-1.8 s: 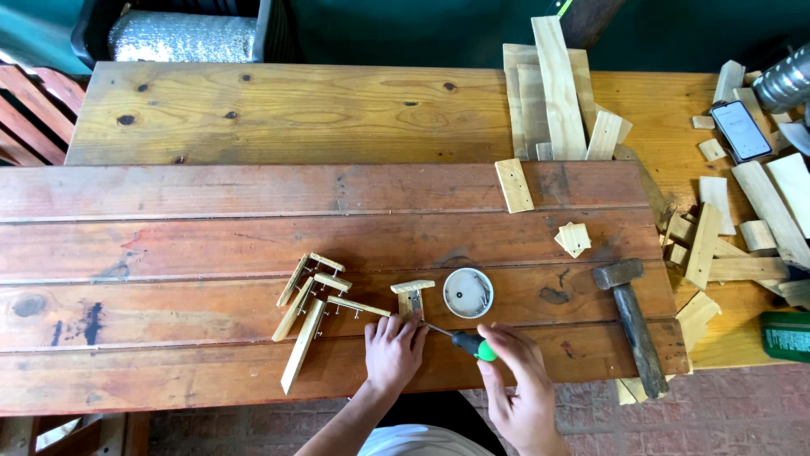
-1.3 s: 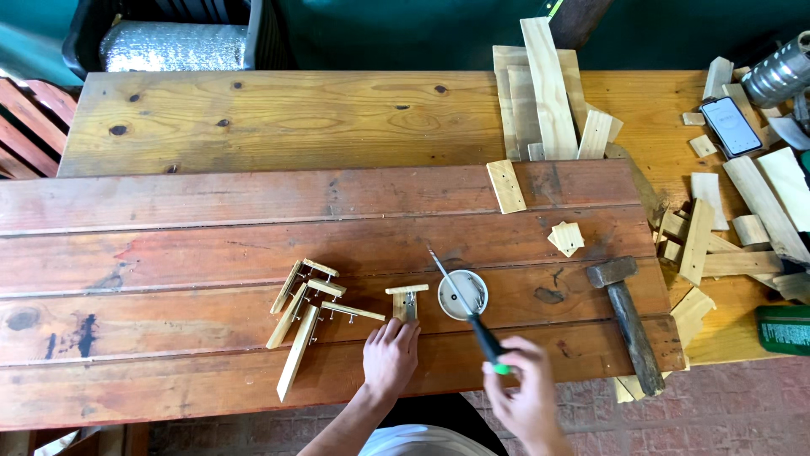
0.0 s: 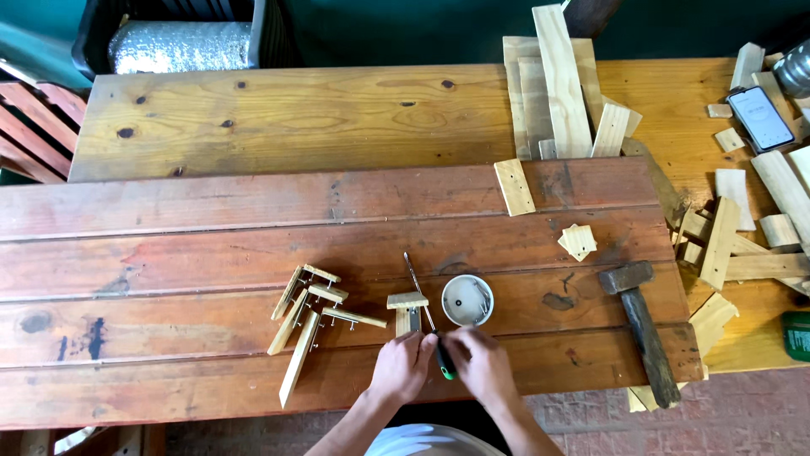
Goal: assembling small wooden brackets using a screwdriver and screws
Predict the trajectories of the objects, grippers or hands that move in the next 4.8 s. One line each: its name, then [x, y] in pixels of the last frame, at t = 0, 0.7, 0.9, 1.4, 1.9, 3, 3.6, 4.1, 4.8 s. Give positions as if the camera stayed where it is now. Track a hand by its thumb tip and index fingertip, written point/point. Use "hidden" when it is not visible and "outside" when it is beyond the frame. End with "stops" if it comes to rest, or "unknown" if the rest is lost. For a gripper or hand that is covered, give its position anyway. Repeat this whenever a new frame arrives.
screwdriver with black and green handle: [432, 327] [449, 329] [471, 354] [417, 382] [377, 398] [234, 451] [372, 404] [414, 336] [393, 299]
left hand: [432, 336]/[421, 358] [415, 339]/[419, 312] [418, 338]/[421, 313] [423, 339]/[425, 316] [423, 340]/[425, 317] [423, 340]/[426, 319] [425, 338]/[427, 319] [425, 340]/[426, 314] [425, 343]/[422, 322]
right hand: [445, 344]/[449, 339] [475, 352]/[488, 340] [514, 363]/[528, 348] [496, 358]/[508, 345] [480, 347]/[495, 336] [464, 355]/[475, 337] [496, 380]/[515, 369] [443, 372]/[457, 367] [423, 317]/[428, 317]

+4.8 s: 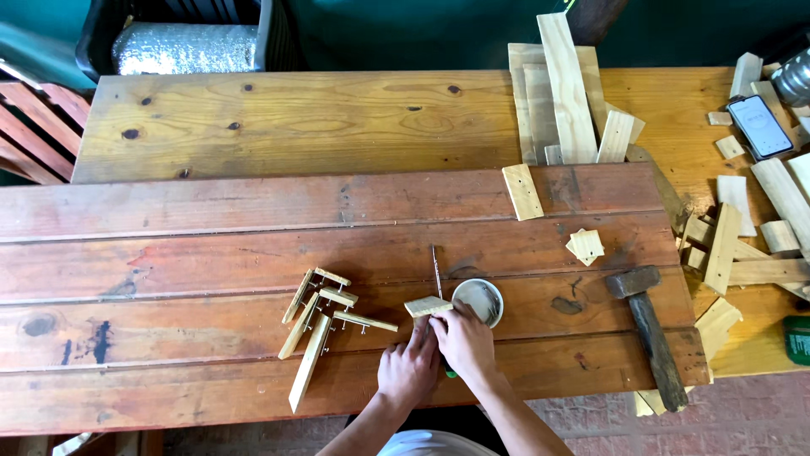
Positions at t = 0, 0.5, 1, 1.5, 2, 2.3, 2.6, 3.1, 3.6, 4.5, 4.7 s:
screwdriver with black and green handle: [439, 285] [439, 285] [439, 285] [439, 285] [439, 285] [424, 347] [457, 326] [553, 329] [519, 367] [451, 361] [443, 356]
long drilled wooden slat: [428, 307] [427, 306] [427, 305] [475, 300] [459, 323] [429, 317] [428, 316] [437, 323] [440, 328] [424, 323] [424, 323]
short drilled wooden piece: [419, 323] [420, 315] [421, 316] [392, 353] stops
metal L-shaped bracket: hidden hidden hidden [444, 318] [433, 344] [413, 344] [409, 348] [415, 350] [423, 353] [411, 342] [411, 342]
left hand: [436, 346]/[432, 325] [437, 342]/[436, 320] [434, 344]/[434, 322] [425, 360]/[400, 339] [435, 344]/[431, 332] [413, 341]/[407, 344] [410, 345]/[407, 340] [419, 339]/[416, 344] [419, 360]/[426, 354] [449, 389]/[441, 359] [450, 379]/[435, 343]
right hand: [433, 320]/[438, 320] [465, 317]/[464, 311] [436, 313]/[429, 287] [453, 318]/[455, 311] [442, 348]/[443, 338] [439, 371]/[461, 355] [492, 337]/[513, 324] [595, 345]/[623, 342] [555, 367]/[578, 353] [481, 354]/[495, 334] [475, 351]/[491, 332]

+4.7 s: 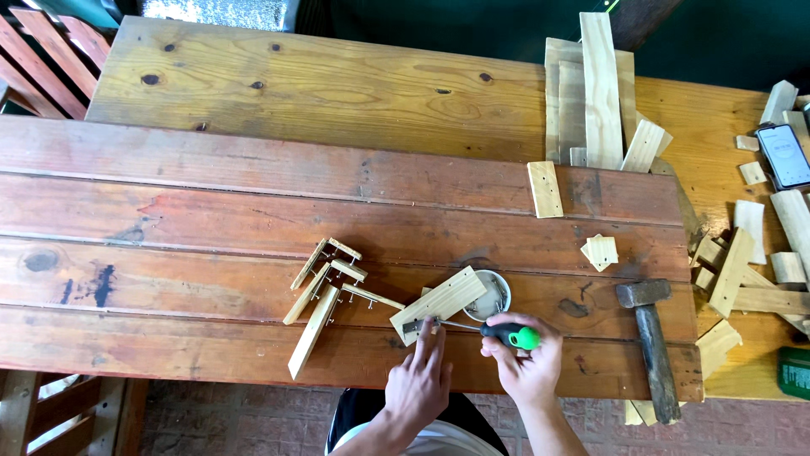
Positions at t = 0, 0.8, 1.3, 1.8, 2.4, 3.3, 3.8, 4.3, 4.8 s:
screwdriver with black and green handle: [487, 331] [456, 331] [468, 333] [459, 334] [532, 376] [465, 327] [464, 318] stops
left hand: [452, 366]/[441, 328] [434, 366]/[436, 323] [435, 368]/[436, 324] [435, 367]/[436, 324] [430, 358]/[435, 323] [432, 369]/[438, 327] [429, 369]/[437, 327] [420, 373]/[426, 380] [413, 348]/[416, 366]
right hand: [488, 339]/[506, 322] [461, 342]/[470, 314] [474, 338]/[486, 310] [475, 347]/[483, 325] [561, 420]/[590, 415] [454, 337]/[454, 332] [442, 317]/[439, 312] [471, 326]/[474, 314] [448, 328]/[445, 325]

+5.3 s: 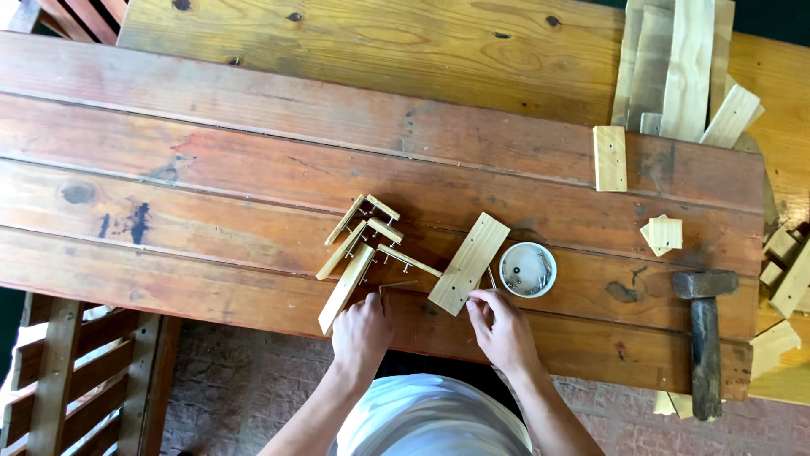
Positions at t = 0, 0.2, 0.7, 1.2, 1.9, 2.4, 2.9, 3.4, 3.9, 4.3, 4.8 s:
long drilled wooden slat: [468, 263] [468, 263] [464, 260] [533, 285] [580, 249] [578, 242] stops
short drilled wooden piece: [473, 289] [473, 289] [476, 303] [552, 343] [560, 340] stops
small wooden corner bracket assembly: [364, 203] [364, 203] [364, 203] [364, 203] [364, 203] [364, 203] [364, 203] [363, 200] [413, 192] [466, 224] [464, 279]
left hand: [385, 296]/[376, 317] [407, 296]/[405, 311] [450, 301]/[449, 280] [512, 332]/[521, 311] [578, 295]/[570, 268] [517, 318]/[516, 297] [373, 282]/[382, 272] [328, 244]/[330, 235] [397, 185]/[399, 177] [471, 228]/[469, 219] [462, 312]/[470, 300]
right hand: [471, 305]/[470, 298] [481, 303]/[483, 288] [469, 302]/[476, 279] [537, 346]/[547, 317] [577, 298]/[586, 275] [556, 320]/[561, 302] [454, 274]/[454, 265] [391, 214]/[390, 207] [443, 217]/[445, 208] [478, 241]/[480, 231] [477, 294]/[478, 284]

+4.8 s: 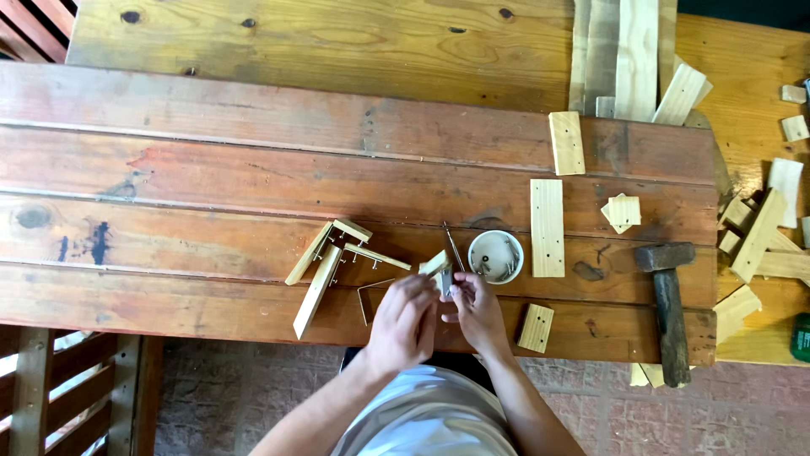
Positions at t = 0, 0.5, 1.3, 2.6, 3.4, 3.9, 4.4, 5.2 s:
screwdriver with black and green handle: [457, 257] [457, 257] [515, 292] [506, 318] [507, 333] [524, 336] [494, 305] [511, 300]
left hand: [436, 305]/[442, 292] [430, 323]/[441, 298] [446, 296]/[451, 283] [446, 296]/[451, 283] [452, 294]/[456, 280] [458, 291]/[454, 289] [453, 290]/[451, 293] [455, 294]/[455, 279]
right hand: [454, 286]/[455, 277] [448, 298]/[446, 291] [520, 325]/[540, 309] [509, 347]/[510, 326] [507, 372]/[522, 358] [544, 372]/[571, 356] [504, 351]/[524, 348] [528, 350]/[549, 337]

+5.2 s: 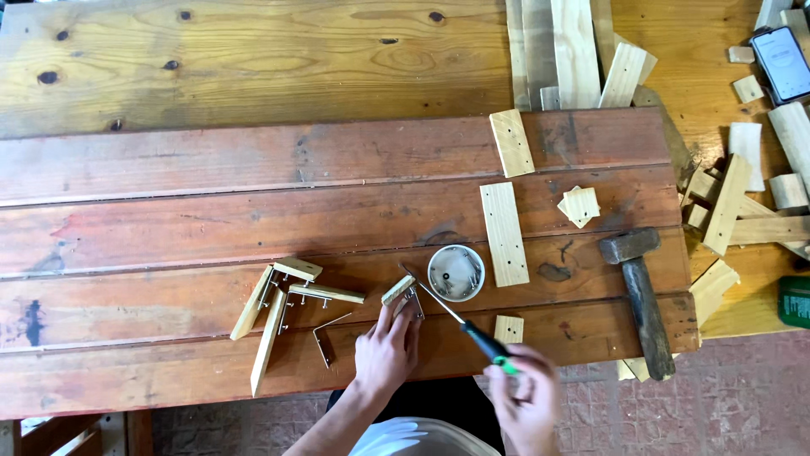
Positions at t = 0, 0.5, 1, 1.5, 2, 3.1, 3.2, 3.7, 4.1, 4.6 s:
screwdriver with black and green handle: [466, 326] [495, 329] [479, 335] [463, 331] [438, 335] [453, 320] [443, 311] [414, 274] stops
left hand: [416, 321]/[414, 305] [417, 324]/[418, 306] [417, 324]/[416, 309] [417, 324]/[416, 309] [416, 324]/[415, 309] [414, 325]/[416, 307] [413, 323]/[416, 307] [413, 323]/[415, 314] [411, 322]/[414, 320] [417, 324]/[415, 323]
right hand: [494, 373]/[512, 358] [542, 362]/[565, 348] [517, 360]/[544, 340] [492, 353]/[520, 333] [474, 355]/[471, 338] [474, 369]/[489, 357] [459, 359]/[474, 348] [413, 313]/[419, 305] [413, 304]/[418, 303] [422, 309]/[422, 305]

